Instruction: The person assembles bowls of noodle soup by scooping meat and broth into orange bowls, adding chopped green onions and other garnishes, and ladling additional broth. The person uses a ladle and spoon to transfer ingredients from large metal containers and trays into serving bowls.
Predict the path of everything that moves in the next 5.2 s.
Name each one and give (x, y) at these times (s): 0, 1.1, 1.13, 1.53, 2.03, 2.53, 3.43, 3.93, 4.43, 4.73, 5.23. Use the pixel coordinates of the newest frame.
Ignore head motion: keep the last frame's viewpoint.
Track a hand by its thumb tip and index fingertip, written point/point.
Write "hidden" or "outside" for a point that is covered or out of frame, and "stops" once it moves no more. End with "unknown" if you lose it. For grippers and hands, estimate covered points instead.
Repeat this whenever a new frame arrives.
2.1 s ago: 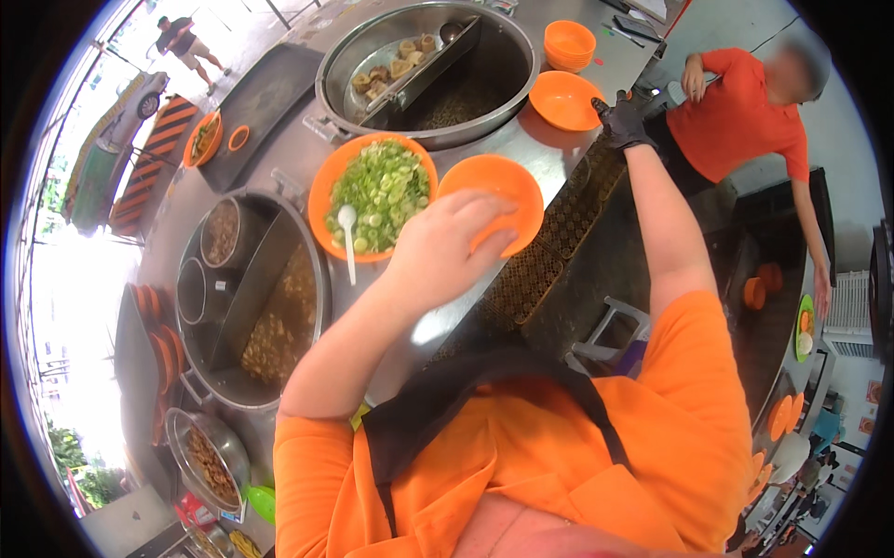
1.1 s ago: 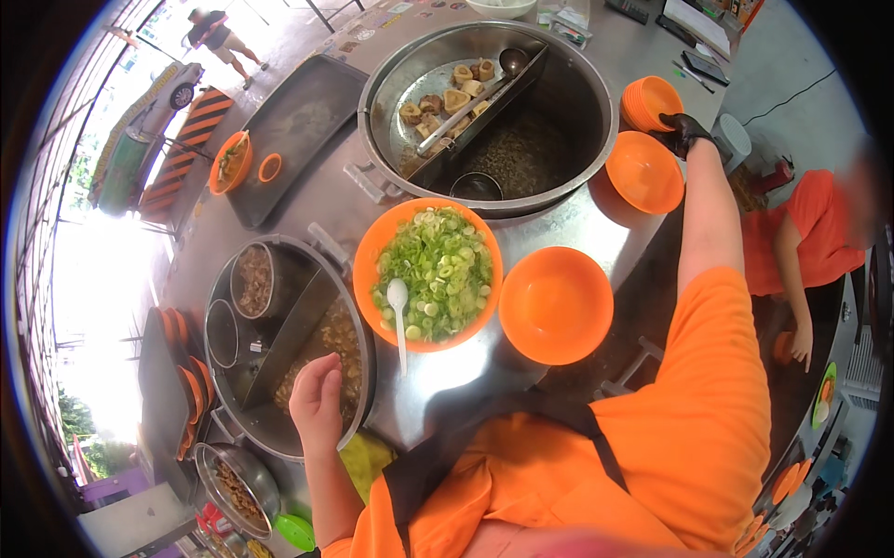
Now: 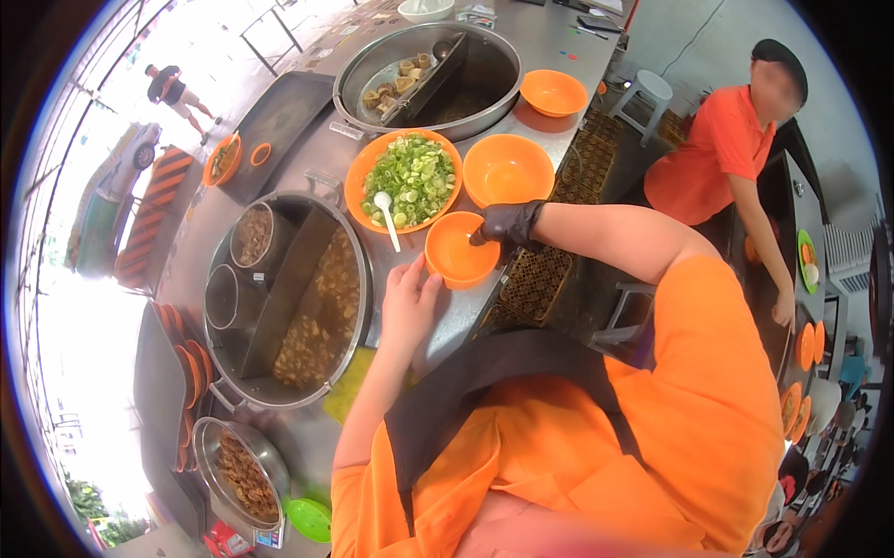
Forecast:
stack of small orange bowls: (462, 252) (449, 265) stops
small orange bowl: (462, 247) (464, 254) (462, 253) (453, 249) (441, 252) (445, 246) (427, 229) (388, 302) (371, 338) (359, 342) (309, 328)
long metal ladle: hidden hidden hidden hidden (336, 374) (335, 367) (286, 331) (293, 369) (279, 400) (226, 401) (177, 400)
left hand: (440, 281)/(419, 257) (432, 255)/(426, 247) (432, 255)/(427, 247) (384, 297)/(366, 286) (338, 381)/(328, 377) (344, 371)/(331, 363) (304, 324)/(309, 320) (324, 437)/(321, 420) (289, 446)/(289, 432) (163, 418)/(166, 402) (87, 485)/(80, 460)
right hand: (471, 246)/(471, 246) (469, 233)/(465, 219) (470, 231)/(467, 217) (472, 218)/(465, 205) (484, 234)/(434, 218) (476, 254)/(446, 215) (450, 239)/(444, 195) (418, 292)/(403, 276) (393, 324)/(384, 315) (374, 335)/(368, 324) (322, 327)/(319, 319)

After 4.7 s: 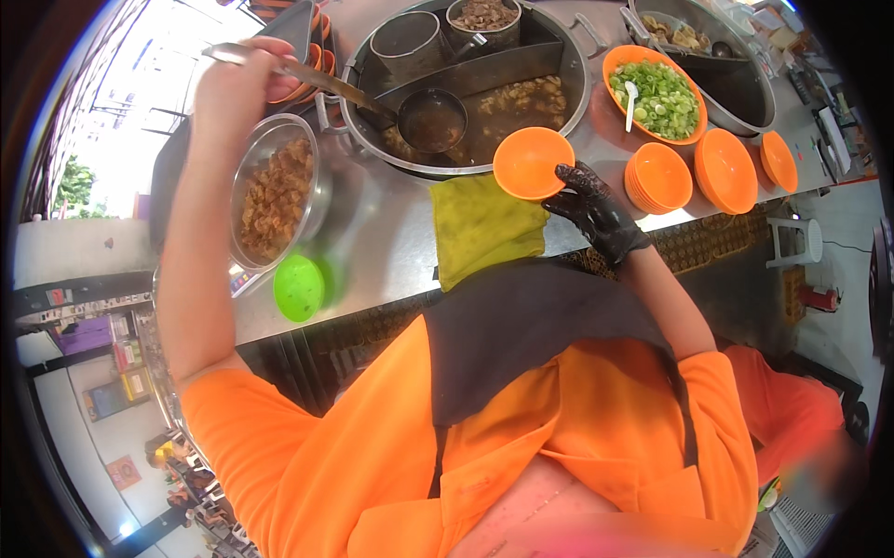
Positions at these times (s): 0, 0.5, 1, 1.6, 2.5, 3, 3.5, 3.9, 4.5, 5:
small orange bowl: (534, 163) (487, 114) (488, 93) (539, 97) (691, 145) (713, 142) (711, 132) (702, 127) (688, 110) (677, 79)
long metal ladle: (356, 98) (328, 34) (274, 81) (389, 126) (423, 176) stops
white plastic spoon: (630, 103) (630, 103) (630, 103) (630, 103) (630, 103) (627, 85) (633, 71) (614, 81) (690, 76) (652, 77)
right hand: (563, 169)/(549, 158) (511, 122)/(506, 115) (513, 97)/(507, 87) (579, 119)/(563, 108) (722, 174)/(710, 160) (741, 167)/(726, 155) (740, 154)/(724, 144) (730, 148)/(717, 140) (718, 133)/(705, 124) (710, 99)/(695, 92)

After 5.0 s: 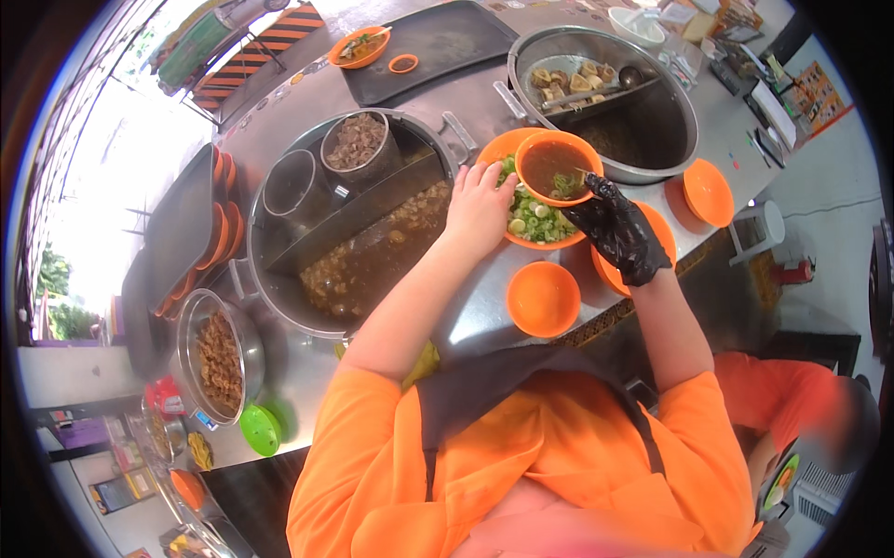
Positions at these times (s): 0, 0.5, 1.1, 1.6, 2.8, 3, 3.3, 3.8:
small orange bowl: (559, 167) (453, 63) (449, 49) (442, 52) hidden hidden hidden (451, 83)
long metal ladle: (329, 336) (329, 336) (329, 336) (329, 336) hidden hidden hidden (331, 221)
white plastic spoon: (530, 179) (503, 187) stops
large orange bowl with meat and marrow bone: hidden hidden hidden hidden outside (704, 554) outside outside
left hand: (503, 203)/(506, 184) (395, 353)/(377, 328) (358, 373)/(325, 359) (327, 354)/(319, 339) (321, 257)/(317, 244) (303, 238)/(301, 225) (314, 248)/(313, 240) (348, 218)/(338, 217)
right hand: (598, 183)/(583, 176) (476, 59)/(471, 63) (458, 42)/(461, 46) (441, 54)/(444, 54) outside outside/(699, 556) outside outside

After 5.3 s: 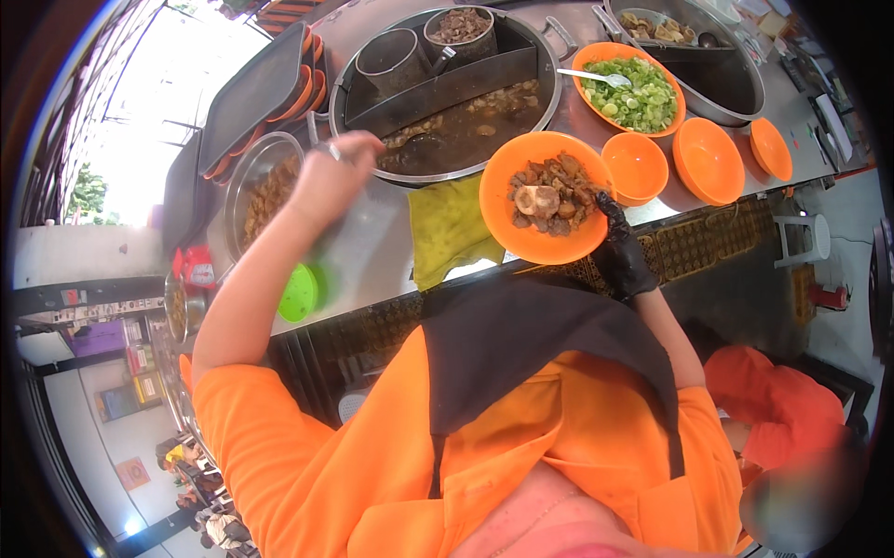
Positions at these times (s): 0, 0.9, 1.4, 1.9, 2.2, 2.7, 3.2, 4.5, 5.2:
long metal ladle: (388, 146) (332, 108) (432, 107) (508, 202) (456, 126) (396, 155) (419, 180) hidden hidden
white plastic spoon: (598, 77) (598, 77) (598, 77) (598, 77) (598, 77) (598, 77) (598, 77) (667, 88) (632, 96)
large orange bowl with meat and marrow bone: (546, 197) (533, 176) (532, 175) (531, 173) (536, 171) (560, 207) (630, 258) (728, 190) (719, 172)
left hand: (364, 157)/(370, 148) (109, 92)/(134, 77) (149, 30)/(190, 17) (332, 333)/(382, 306) (202, 219)/(226, 170) (351, 146)/(358, 138) (448, 186)/(445, 181) (631, 83)/(649, 82) (623, 94)/(620, 95)
right hand: (604, 203)/(587, 187) (595, 167)/(564, 156) (595, 165)/(563, 157) (592, 164)/(563, 154) (595, 165)/(567, 157) (635, 208)/(608, 190) (698, 284)/(672, 259) (779, 208)/(756, 192) (771, 185)/(749, 172)

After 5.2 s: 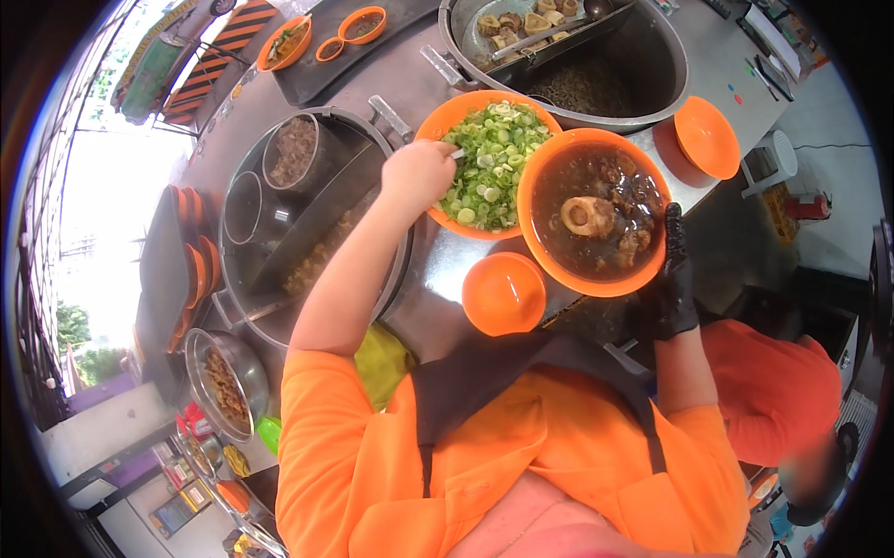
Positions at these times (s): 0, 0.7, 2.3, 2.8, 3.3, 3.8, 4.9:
white plastic spoon: (458, 153) (529, 154) (440, 150) (466, 289) (500, 497) hidden hidden
large orange bowl with meat and marrow bone: (594, 212) (578, 203) (548, 233) (588, 380) (651, 508) (704, 537) (724, 495)
left hand: (446, 157)/(451, 149) (483, 163)/(503, 144) (409, 165)/(419, 148) (591, 323)/(612, 290) (653, 481)/(665, 460) (666, 419)/(662, 407) (679, 409)/(667, 400)
right hand: (674, 208)/(643, 191) (659, 196)/(631, 179) (641, 243)/(610, 223) (646, 474)/(640, 436) outside/(651, 548) outside (715, 525)/(716, 518)

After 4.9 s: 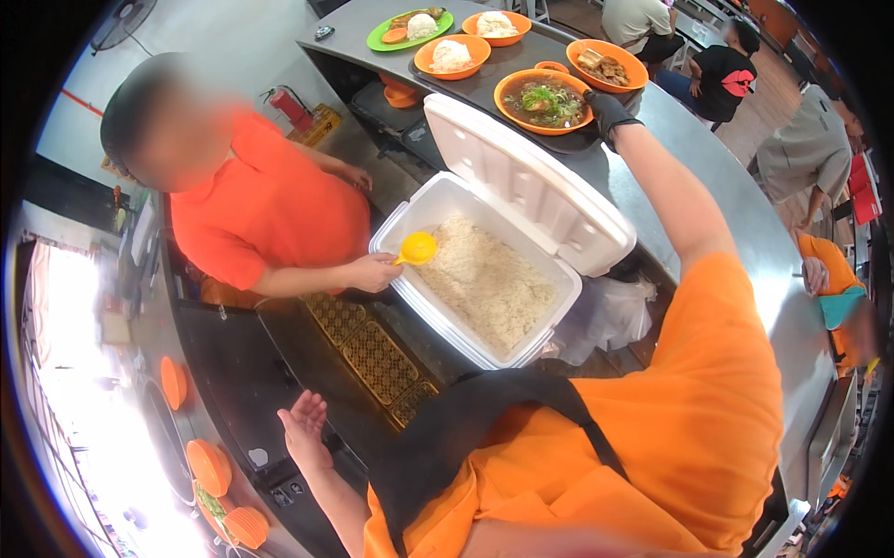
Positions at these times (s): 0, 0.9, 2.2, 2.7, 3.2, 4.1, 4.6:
large orange bowl with meat and bone pieces: (606, 66) (600, 64) (642, 501) (636, 492) (729, 483) (735, 513) (730, 520)
left hand: (278, 408)/(308, 394) (282, 414)/(312, 400) (616, 228)/(613, 247) (715, 274)/(708, 284) (773, 355)/(768, 359) unknown
right hand: (582, 89)/(577, 93) (614, 60)/(609, 63) (615, 500)/(617, 499) (614, 483)/(616, 482) (700, 488)/(700, 483) (698, 508)/(699, 507) (701, 513)/(695, 516)

